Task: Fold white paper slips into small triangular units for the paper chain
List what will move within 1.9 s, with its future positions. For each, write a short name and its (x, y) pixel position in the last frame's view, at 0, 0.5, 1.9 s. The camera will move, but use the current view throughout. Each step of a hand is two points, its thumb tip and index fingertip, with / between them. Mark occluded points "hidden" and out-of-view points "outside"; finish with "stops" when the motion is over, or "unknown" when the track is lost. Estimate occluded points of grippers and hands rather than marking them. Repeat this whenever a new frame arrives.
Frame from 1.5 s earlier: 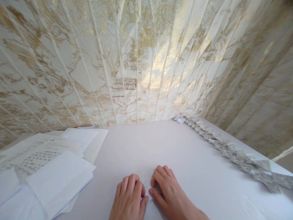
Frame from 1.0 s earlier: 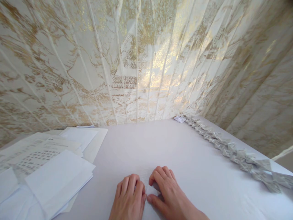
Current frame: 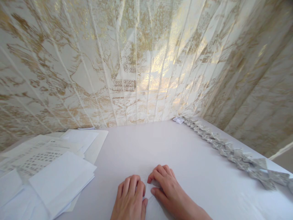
small white paper slip: (148, 192) (149, 190) (147, 186)
left hand: (139, 199)/(143, 198) (138, 200)/(143, 199) (146, 189)/(145, 189)
right hand: (158, 189)/(149, 186) (162, 186)/(149, 184) (153, 191)/(144, 190)

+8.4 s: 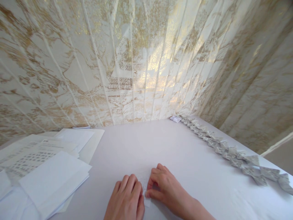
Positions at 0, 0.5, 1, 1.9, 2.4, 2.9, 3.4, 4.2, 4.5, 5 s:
small white paper slip: (146, 196) (146, 194) (145, 196) (145, 195) (146, 189) (146, 188) (144, 192) (144, 187) stops
left hand: (136, 194)/(140, 198) (136, 193)/(142, 194) (138, 194)/(145, 189) (141, 194)/(144, 192) (141, 191)/(139, 198) (141, 192)/(145, 190) (135, 191)/(140, 195) (140, 185)/(138, 192) (141, 186)/(139, 191) (141, 184)/(141, 187)
right hand: (146, 197)/(149, 194) (146, 196)/(149, 191) (153, 192)/(147, 191) (154, 194)/(147, 191) (145, 195)/(147, 192) (154, 187)/(148, 191) (150, 191)/(147, 194) (149, 185)/(147, 186) (150, 185)/(146, 185) (152, 184)/(142, 182)

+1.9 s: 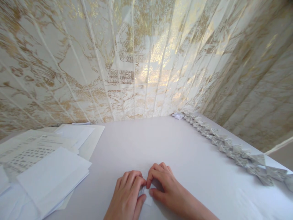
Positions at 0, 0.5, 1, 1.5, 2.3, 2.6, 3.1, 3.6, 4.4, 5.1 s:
small white paper slip: (146, 194) (148, 187) (147, 187) (145, 190) (145, 185) (144, 184) (145, 183) (145, 185) (145, 184) (147, 187)
left hand: (142, 193)/(146, 191) (143, 190)/(140, 197) (142, 191)/(146, 189) (136, 189)/(141, 193) (141, 183)/(139, 190) (142, 184)/(140, 190) (142, 182)/(142, 185) (139, 182)/(141, 185) (141, 185)/(141, 189) (143, 190)/(143, 193)
right hand: (155, 193)/(149, 190) (147, 194)/(148, 191) (156, 186)/(150, 190) (152, 189)/(149, 192) (151, 184)/(149, 185) (151, 183)/(147, 184) (154, 183)/(143, 181) (157, 184)/(144, 184) (149, 182)/(145, 182) (147, 187)/(147, 188)

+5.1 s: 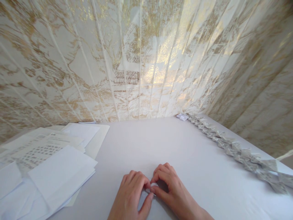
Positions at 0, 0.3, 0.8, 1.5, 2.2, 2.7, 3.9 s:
left hand: (148, 191)/(148, 194) (151, 190)/(149, 192) (150, 191)/(153, 194) (148, 189)/(149, 197) (143, 185)/(147, 192) (147, 187)/(146, 199) (140, 185)/(146, 190)
right hand: (152, 188)/(153, 189) (153, 189)/(153, 188) (155, 190)/(153, 188) (156, 191)/(147, 185) (157, 189)/(150, 191) (152, 191)/(155, 198) (160, 181)/(155, 187)

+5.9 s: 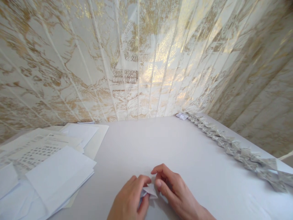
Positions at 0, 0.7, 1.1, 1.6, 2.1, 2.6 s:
small white paper slip: (149, 191) (150, 186) (148, 184) (145, 187) (142, 181) (148, 185)
left hand: (142, 195)/(152, 188) (147, 184)/(151, 184) (145, 176)/(149, 183) (143, 179)/(145, 177) (146, 182)/(148, 177) (156, 191)/(154, 186)
right hand: (155, 180)/(151, 178) (161, 181)/(155, 179) (159, 181)/(153, 182) (157, 185)/(148, 192) (150, 189)/(143, 187) (154, 180)/(149, 186)

